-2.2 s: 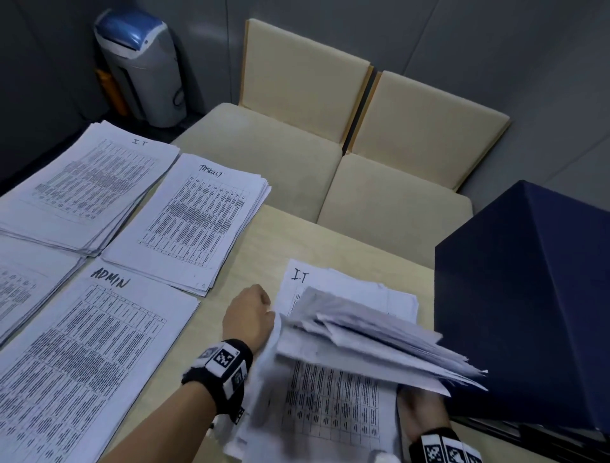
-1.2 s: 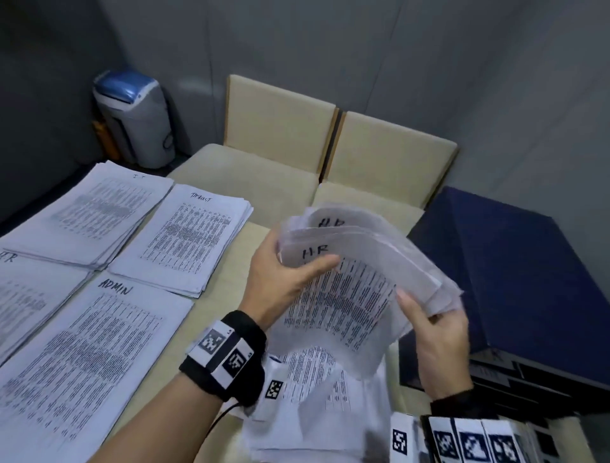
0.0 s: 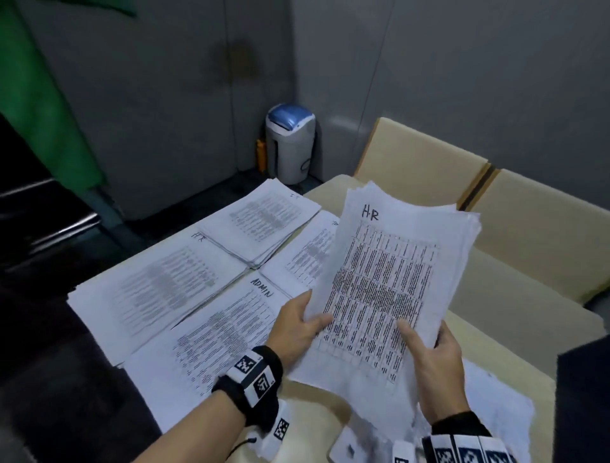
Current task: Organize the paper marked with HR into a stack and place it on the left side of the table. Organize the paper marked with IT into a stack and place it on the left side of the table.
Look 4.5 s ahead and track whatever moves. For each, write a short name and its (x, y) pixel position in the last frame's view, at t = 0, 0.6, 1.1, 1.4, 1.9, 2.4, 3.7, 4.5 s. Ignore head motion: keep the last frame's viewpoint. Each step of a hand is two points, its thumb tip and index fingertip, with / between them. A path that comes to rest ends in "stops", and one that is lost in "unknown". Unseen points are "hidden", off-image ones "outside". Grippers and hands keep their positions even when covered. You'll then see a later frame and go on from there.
bunch of papers marked HR: (381, 294) (165, 272) (171, 277) stops
bunch of papers marked IT: (481, 410) (481, 410) (481, 410) (481, 410) (410, 428) (430, 428) outside outside
left hand: (332, 314)/(332, 299) (115, 271)/(123, 265) (176, 244)/(173, 243) (292, 304)/(288, 305) (385, 387)/(369, 390) (413, 407)/(431, 405) (384, 381)/(378, 383) (388, 387)/(416, 389)

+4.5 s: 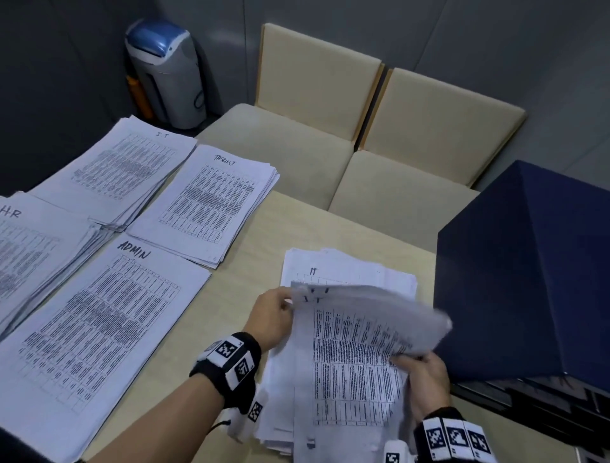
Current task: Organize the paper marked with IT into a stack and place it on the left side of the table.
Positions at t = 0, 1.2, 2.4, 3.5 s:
bunch of papers marked IT: (353, 358) (356, 364) (353, 365) (343, 372)
left hand: (283, 308)/(308, 302) (289, 307)/(275, 314) (271, 303)/(267, 309) (281, 300)/(269, 314)
right hand: (391, 365)/(395, 352) (391, 362)/(391, 346) (384, 358)/(388, 347) (394, 340)/(391, 330)

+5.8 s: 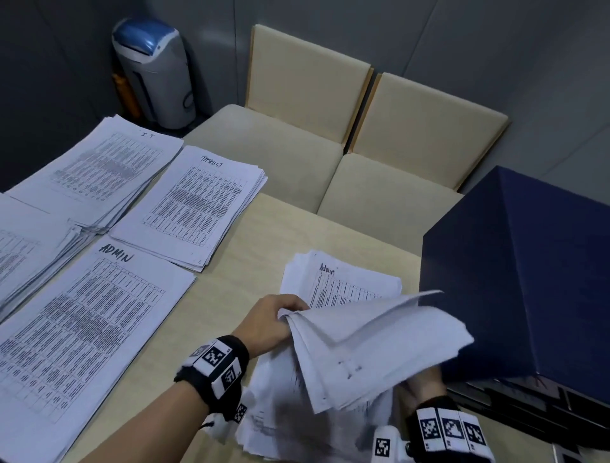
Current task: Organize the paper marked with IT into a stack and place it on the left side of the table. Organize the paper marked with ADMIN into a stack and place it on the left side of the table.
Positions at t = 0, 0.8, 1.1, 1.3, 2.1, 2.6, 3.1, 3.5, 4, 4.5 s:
bunch of papers marked IT: (353, 358) (357, 268) (351, 252) (293, 245) (107, 170) (98, 181) stops
bunch of papers marked ADMIN: (343, 291) (343, 291) (343, 291) (343, 291) (343, 291) (343, 291) (343, 291) (343, 291) (324, 346) (315, 366)
left hand: (295, 324)/(307, 322) (319, 250)/(313, 239) (286, 230)/(287, 246) (220, 217)/(229, 223) (35, 147)/(43, 159) (105, 182)/(102, 180) (272, 314)/(272, 309) (282, 315)/(275, 316) (273, 312)/(259, 322) (266, 308)/(261, 318)
right hand: (396, 338)/(397, 335) (375, 316)/(376, 311) (379, 285)/(383, 309) (326, 266)/(328, 293) (228, 267)/(228, 265) (235, 279)/(230, 275) (357, 346)/(380, 341) (358, 353)/(381, 363) (377, 353)/(378, 379) (368, 373)/(370, 362)

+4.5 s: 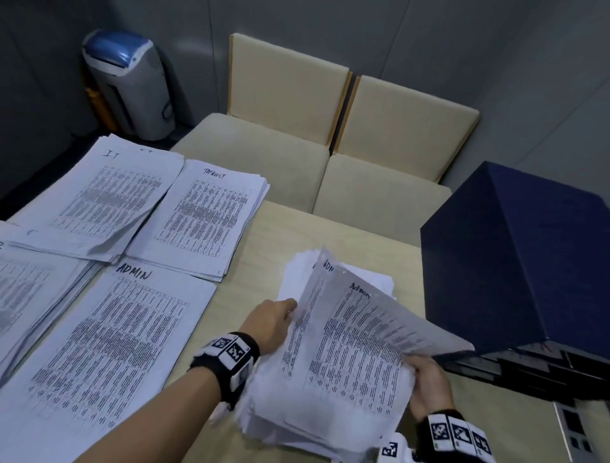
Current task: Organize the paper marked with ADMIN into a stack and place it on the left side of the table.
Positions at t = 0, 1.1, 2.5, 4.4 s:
bunch of papers marked ADMIN: (348, 358) (359, 362) (358, 327) (353, 338)
left hand: (290, 311)/(288, 320) (286, 302)/(293, 306) (323, 298)/(320, 291) (303, 294)/(289, 294)
right hand: (393, 360)/(390, 350) (400, 351)/(395, 343) (393, 346)/(389, 331) (391, 344)/(385, 331)

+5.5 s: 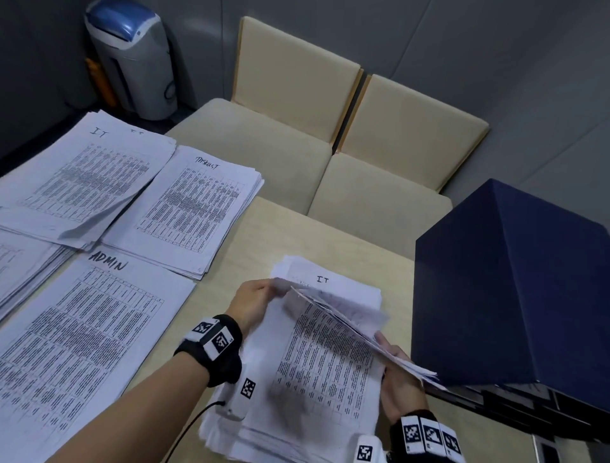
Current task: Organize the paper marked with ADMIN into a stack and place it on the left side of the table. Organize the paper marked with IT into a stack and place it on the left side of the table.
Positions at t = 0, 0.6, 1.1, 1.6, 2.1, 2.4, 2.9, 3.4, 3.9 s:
bunch of papers marked ADMIN: (326, 358) (338, 335) (339, 312) (359, 286) (257, 266) (103, 331) (72, 363) stops
paper sheet marked IT: (329, 286) (329, 286) (329, 286) (329, 286) (329, 286) (329, 286) (329, 286) (297, 346) (316, 378)
left hand: (281, 285)/(291, 296) (308, 286)/(280, 288) (299, 271)/(301, 267) (314, 278)/(303, 250) (170, 298)/(175, 291) outside (56, 341)/(65, 317) (263, 313)/(258, 321) (280, 317)/(265, 318)
right hand: (374, 346)/(366, 336) (385, 336)/(378, 327) (391, 320)/(387, 305) (365, 315)/(379, 310) (274, 302)/(288, 281) (264, 324)/(267, 329) (317, 349)/(327, 349) (346, 346)/(358, 349) (363, 373)/(363, 363)

